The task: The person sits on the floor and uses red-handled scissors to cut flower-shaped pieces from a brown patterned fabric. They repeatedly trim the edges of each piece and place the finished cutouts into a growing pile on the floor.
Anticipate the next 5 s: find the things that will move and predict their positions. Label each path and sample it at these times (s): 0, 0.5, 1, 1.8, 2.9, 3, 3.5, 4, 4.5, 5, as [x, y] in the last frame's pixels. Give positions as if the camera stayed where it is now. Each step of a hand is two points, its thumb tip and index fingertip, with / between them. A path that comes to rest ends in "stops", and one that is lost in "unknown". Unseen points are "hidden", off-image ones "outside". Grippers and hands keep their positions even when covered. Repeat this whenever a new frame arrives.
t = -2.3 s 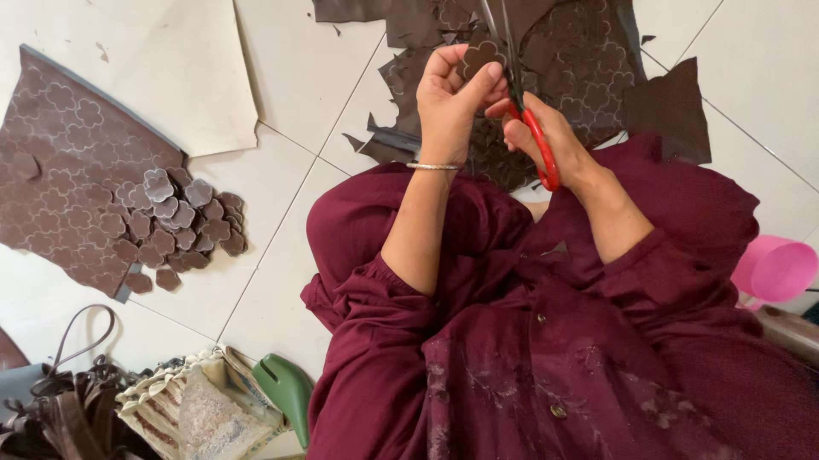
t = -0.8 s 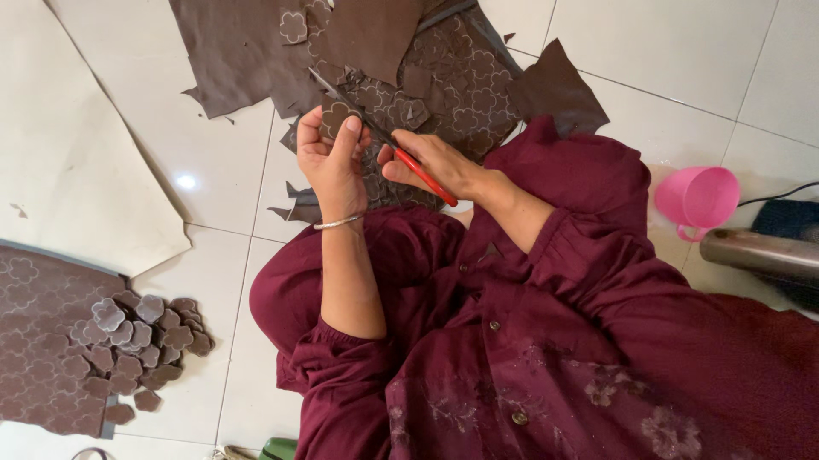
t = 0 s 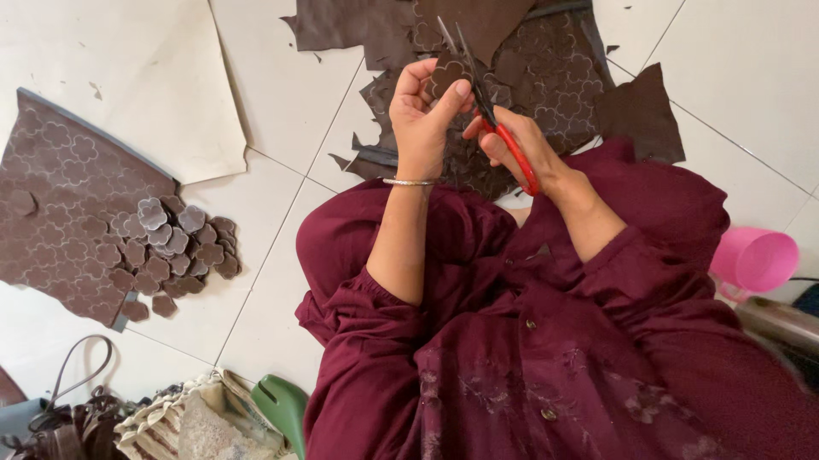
red-handled scissors: [489, 115] [488, 115] [488, 116] [488, 107] [485, 114] [484, 115] [487, 116] [475, 135] [465, 135] [467, 131]
brown flower-shaped fabric piece: [448, 77] [447, 79] [442, 79] [448, 75] [447, 86] [446, 87] [444, 82] [429, 94] [413, 96] [416, 95]
left hand: [461, 84]/[444, 65] [459, 86]/[445, 68] [453, 87]/[436, 63] [460, 79]/[443, 57] [462, 98]/[449, 73] [462, 99]/[449, 74] [452, 97]/[443, 77] [436, 103]/[429, 92] [428, 102]/[415, 95] [430, 101]/[415, 89]
right hand: [488, 138]/[471, 134] [482, 135]/[473, 140] [487, 139]/[486, 150] [494, 124]/[486, 148] [489, 136]/[470, 136] [489, 136]/[471, 139] [492, 139]/[488, 150] [462, 156]/[491, 158] [453, 161]/[479, 159] [458, 161]/[469, 154]

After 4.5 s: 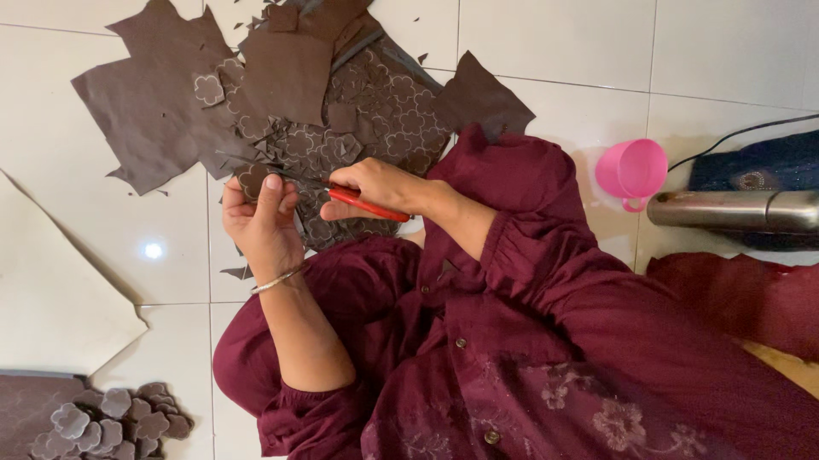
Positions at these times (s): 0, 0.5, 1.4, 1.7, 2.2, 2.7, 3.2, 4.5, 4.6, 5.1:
red-handled scissors: [325, 188] [323, 185] [325, 185] [330, 175] [323, 170] [320, 172] [324, 154] [326, 174] stops
brown flower-shaped fabric piece: [255, 179] [256, 177] [260, 176] [274, 164] stops
left hand: [272, 177]/[257, 177] [273, 176]/[254, 173] [273, 174]/[254, 170] [284, 166]/[269, 158] [286, 155]/[272, 148] [281, 153]/[270, 147] [283, 154]/[276, 147] [288, 164]/[274, 156] stops
right hand: [324, 218]/[355, 200] [324, 218]/[341, 201] [328, 215]/[348, 199] [333, 201]/[343, 199] [326, 192]/[351, 195] [325, 192]/[353, 195] [325, 175]/[347, 182] [340, 195]/[350, 197] [339, 194]/[347, 198] [333, 194]/[355, 195]

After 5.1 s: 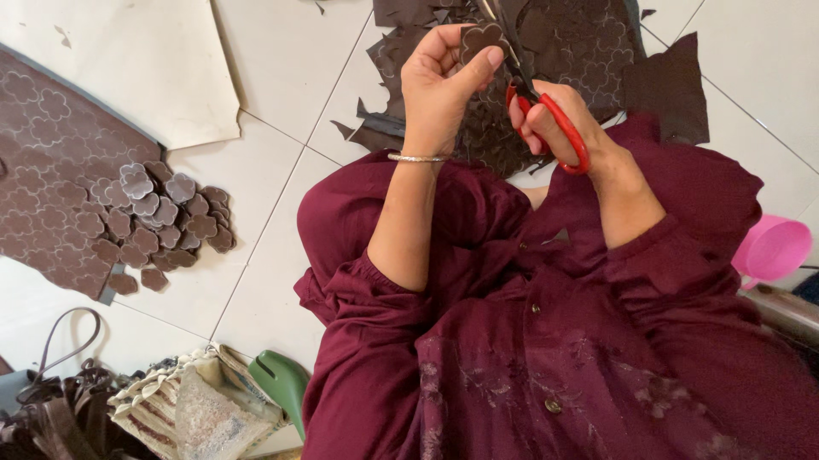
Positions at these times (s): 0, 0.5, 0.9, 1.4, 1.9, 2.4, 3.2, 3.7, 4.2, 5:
red-handled scissors: [529, 87] [536, 87] [553, 67] [571, 62] [532, 77] [526, 87] [528, 89] [533, 93] [538, 89] [542, 93]
brown flower-shaped fabric piece: [481, 42] [480, 41] [477, 37] [528, 62] [482, 61] [486, 52] [493, 54] [492, 56] [486, 46] [490, 49]
left hand: [495, 52]/[482, 34] [489, 54]/[479, 36] [479, 49]/[477, 34] [515, 75]/[517, 66] [481, 60]/[480, 46] [494, 60]/[487, 41] [500, 63]/[494, 43] [500, 66]/[496, 51] [492, 62]/[491, 45] [495, 64]/[491, 44]
right hand: [539, 110]/[523, 126] [553, 113]/[539, 128] [549, 85]/[537, 107] [537, 76]/[546, 95] [520, 98]/[504, 97] [526, 114]/[498, 108] [550, 111]/[509, 126] [560, 118]/[523, 132] [554, 121]/[514, 119] [567, 120]/[536, 134]

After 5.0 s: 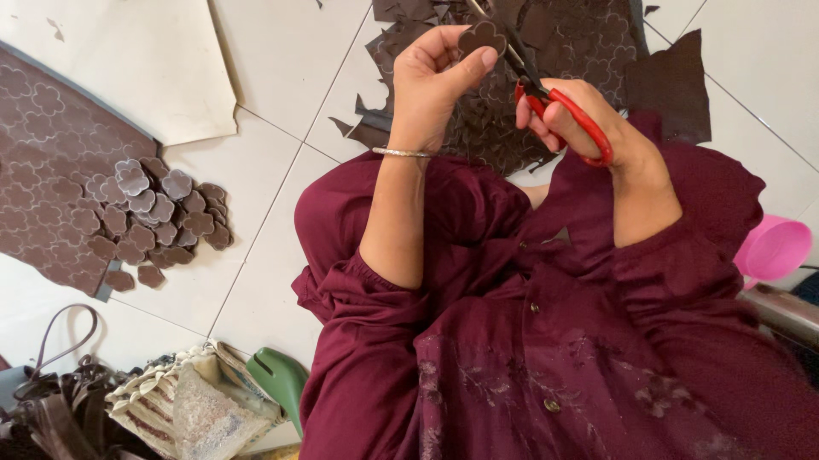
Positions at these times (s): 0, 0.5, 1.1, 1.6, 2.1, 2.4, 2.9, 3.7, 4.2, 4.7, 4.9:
red-handled scissors: [535, 84] [538, 84] [542, 84] [527, 69] [561, 50] [614, 29] [640, 14] [675, 27] [655, 26] [662, 24] [664, 24]
brown flower-shaped fabric piece: [482, 40] [481, 38] [479, 41] [477, 31] [468, 28] [334, 25] [167, 218] hidden hidden hidden hidden
left hand: [488, 55]/[483, 34] [489, 53]/[483, 33] [488, 54]/[482, 35] [470, 45]/[473, 33] [454, 39]/[456, 25] [328, 46]/[314, 27] [169, 190]/[142, 197] [488, 35]/outside [476, 47]/[483, 34] [479, 98]/[429, 28] [480, 97]/[430, 29]
right hand: [560, 110]/[529, 127] [558, 110]/[542, 131] [561, 103]/[548, 128] [530, 85]/[504, 96] [556, 44]/[532, 72] [621, 7]/[580, 34] outside/[611, 21] [670, 6]/[649, 19] [634, 15]/[620, 23] [637, 15]/[624, 20] [640, 15]/[628, 20]

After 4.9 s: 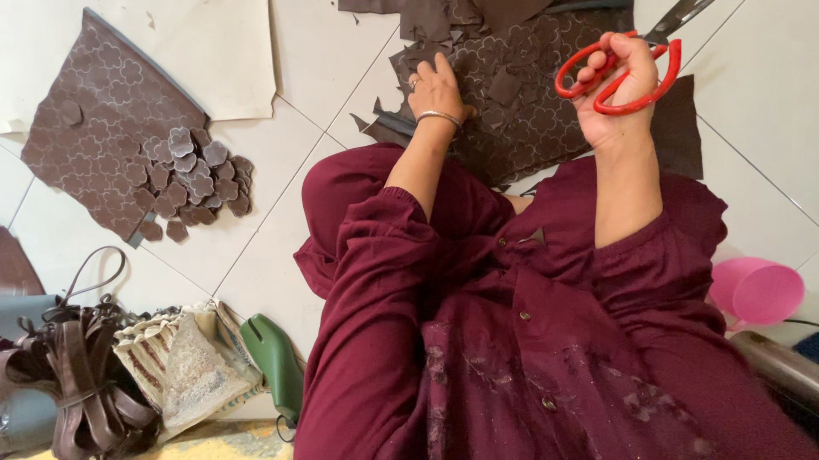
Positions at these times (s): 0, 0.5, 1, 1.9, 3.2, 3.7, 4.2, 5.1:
red-handled scissors: [642, 49] [647, 49] [646, 50] [644, 51] [591, 47] [526, 77] [512, 79] [505, 75]
small brown fabric piece: hidden hidden hidden hidden [497, 66] [490, 44] [485, 41] [477, 38]
brown flower-patterned fabric sheet: hidden hidden [526, 27] [472, 48] [477, 28] stops
left hand: [479, 107]/[439, 42] [489, 105]/[493, 59] [490, 50]/outside [508, 95]/[526, 66] [511, 72]/[497, 46] [499, 41]/[498, 42] [493, 41]/[493, 48] [487, 41]/[485, 46]
right hand: [620, 39]/[611, 43] [623, 40]/[614, 44] [625, 38]/[615, 43] [624, 38]/[614, 41] [542, 74]/[549, 63] [515, 92]/[504, 87] [502, 108]/[488, 88] [514, 97]/[497, 112]

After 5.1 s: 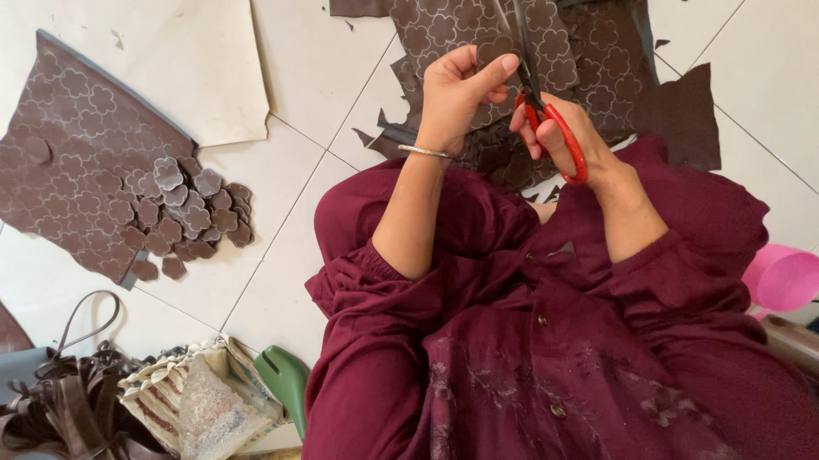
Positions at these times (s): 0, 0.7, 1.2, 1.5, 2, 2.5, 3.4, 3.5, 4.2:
small brown fabric piece: [496, 56] [491, 52] [495, 55] [480, 55] [492, 55] [495, 54] [477, 43] [478, 43] [487, 49]
left hand: [509, 60]/[505, 64] [500, 54]/[494, 69] [504, 58]/[499, 60] [493, 63]/[486, 51] [499, 63]/[493, 66] [503, 61]/[497, 67] [486, 49]/[483, 49] [487, 50]/[484, 50] [495, 57]/[491, 57]
right hand: [553, 125]/[520, 130] [553, 126]/[524, 136] [550, 120]/[528, 142] [535, 116]/[514, 119] [539, 128]/[510, 125] [547, 123]/[519, 135] [539, 109]/[531, 136] [547, 112]/[523, 131] [547, 118]/[517, 134]

